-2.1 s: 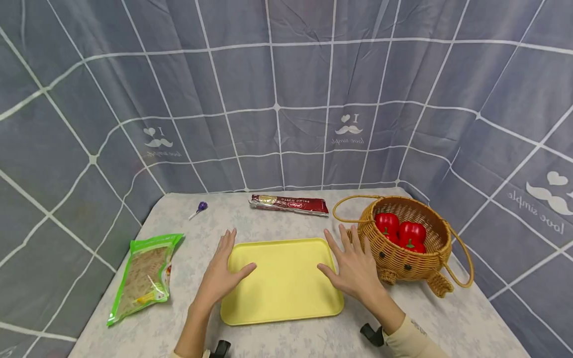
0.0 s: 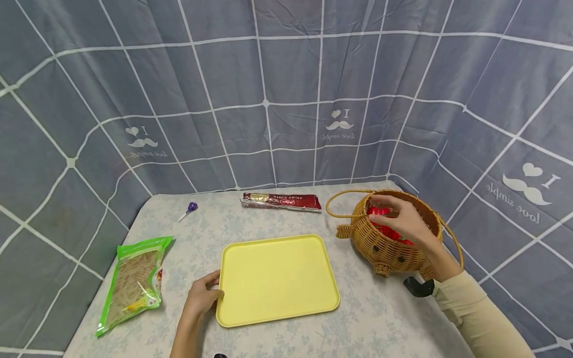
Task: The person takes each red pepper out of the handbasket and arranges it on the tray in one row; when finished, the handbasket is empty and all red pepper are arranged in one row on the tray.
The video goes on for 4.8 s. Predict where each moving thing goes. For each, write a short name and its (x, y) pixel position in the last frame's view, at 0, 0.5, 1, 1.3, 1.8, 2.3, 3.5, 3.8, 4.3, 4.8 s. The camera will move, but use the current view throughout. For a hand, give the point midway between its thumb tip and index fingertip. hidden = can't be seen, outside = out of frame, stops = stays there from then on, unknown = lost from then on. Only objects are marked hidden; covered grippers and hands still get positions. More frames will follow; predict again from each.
red bell pepper: (405, 239) (405, 239) (405, 239) (405, 239) (403, 237) (401, 236) (400, 224) (401, 218) (387, 207) (338, 206)
right hand: (368, 208) (391, 213) (399, 227) (405, 236) (408, 242) (404, 244) (404, 217) (406, 209) (392, 199) (343, 198)

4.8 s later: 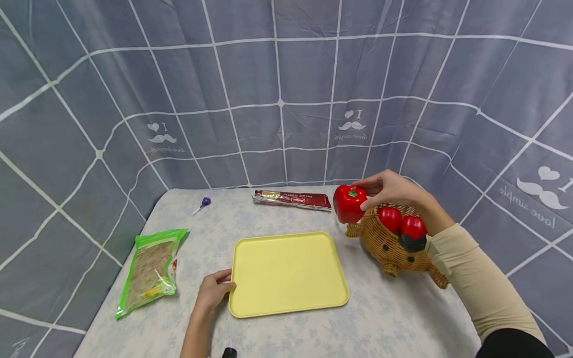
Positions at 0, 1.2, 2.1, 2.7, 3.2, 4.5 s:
red bell pepper: (350, 204) (264, 230) (246, 238) stops
right hand: (355, 197) (263, 226) (244, 234) (244, 236) (249, 229) (357, 198)

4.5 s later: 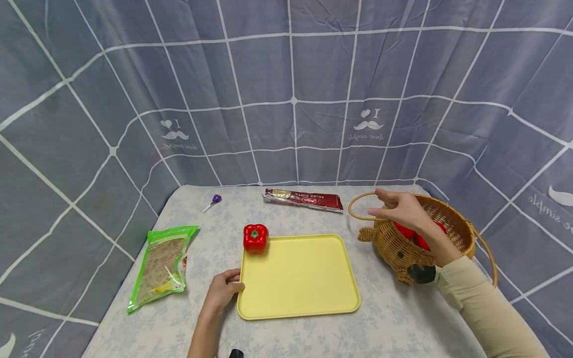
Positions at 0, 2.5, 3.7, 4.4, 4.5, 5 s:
red bell pepper: hidden hidden (409, 236) (414, 215) (418, 210) (408, 201)
right hand: (370, 201) (400, 238) (405, 225) (425, 207) (428, 203) (420, 194)

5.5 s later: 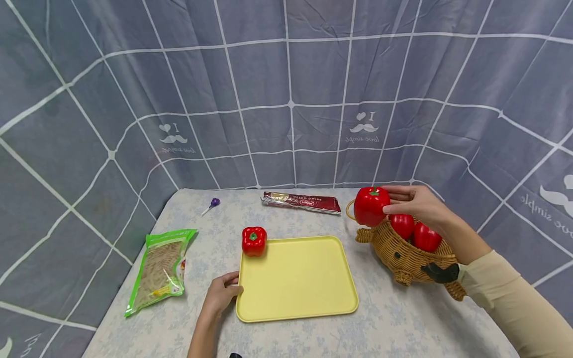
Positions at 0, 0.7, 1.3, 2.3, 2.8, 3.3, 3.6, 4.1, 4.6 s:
red bell pepper: (372, 206) (336, 216) (304, 228) (284, 241) (281, 240) stops
right hand: (381, 198) (342, 207) (310, 220) (287, 239) stops

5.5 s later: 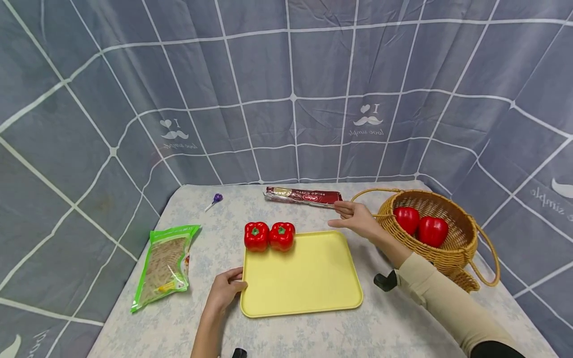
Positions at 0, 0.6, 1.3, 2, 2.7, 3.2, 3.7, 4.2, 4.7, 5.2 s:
red bell pepper: (432, 231) (432, 231) (432, 231) (432, 231) (431, 232) (430, 232) (430, 233) (430, 230) (432, 221) (428, 207)
right hand: (329, 212) (378, 198) (413, 201) unknown

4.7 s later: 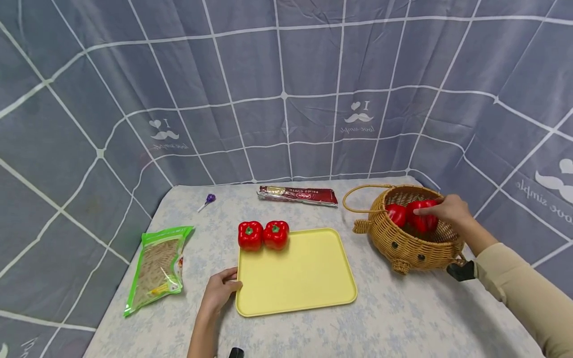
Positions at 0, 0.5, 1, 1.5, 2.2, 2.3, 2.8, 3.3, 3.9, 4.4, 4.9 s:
red bell pepper: (423, 216) (418, 202) (410, 195) (391, 191) (356, 195) (350, 196) (332, 205) (322, 215) (308, 230) (303, 233) (302, 233)
right hand: (424, 208) (422, 194) (414, 187) (400, 184) (362, 187) (356, 189) (336, 199) (325, 210) (310, 227) (306, 232) (304, 233)

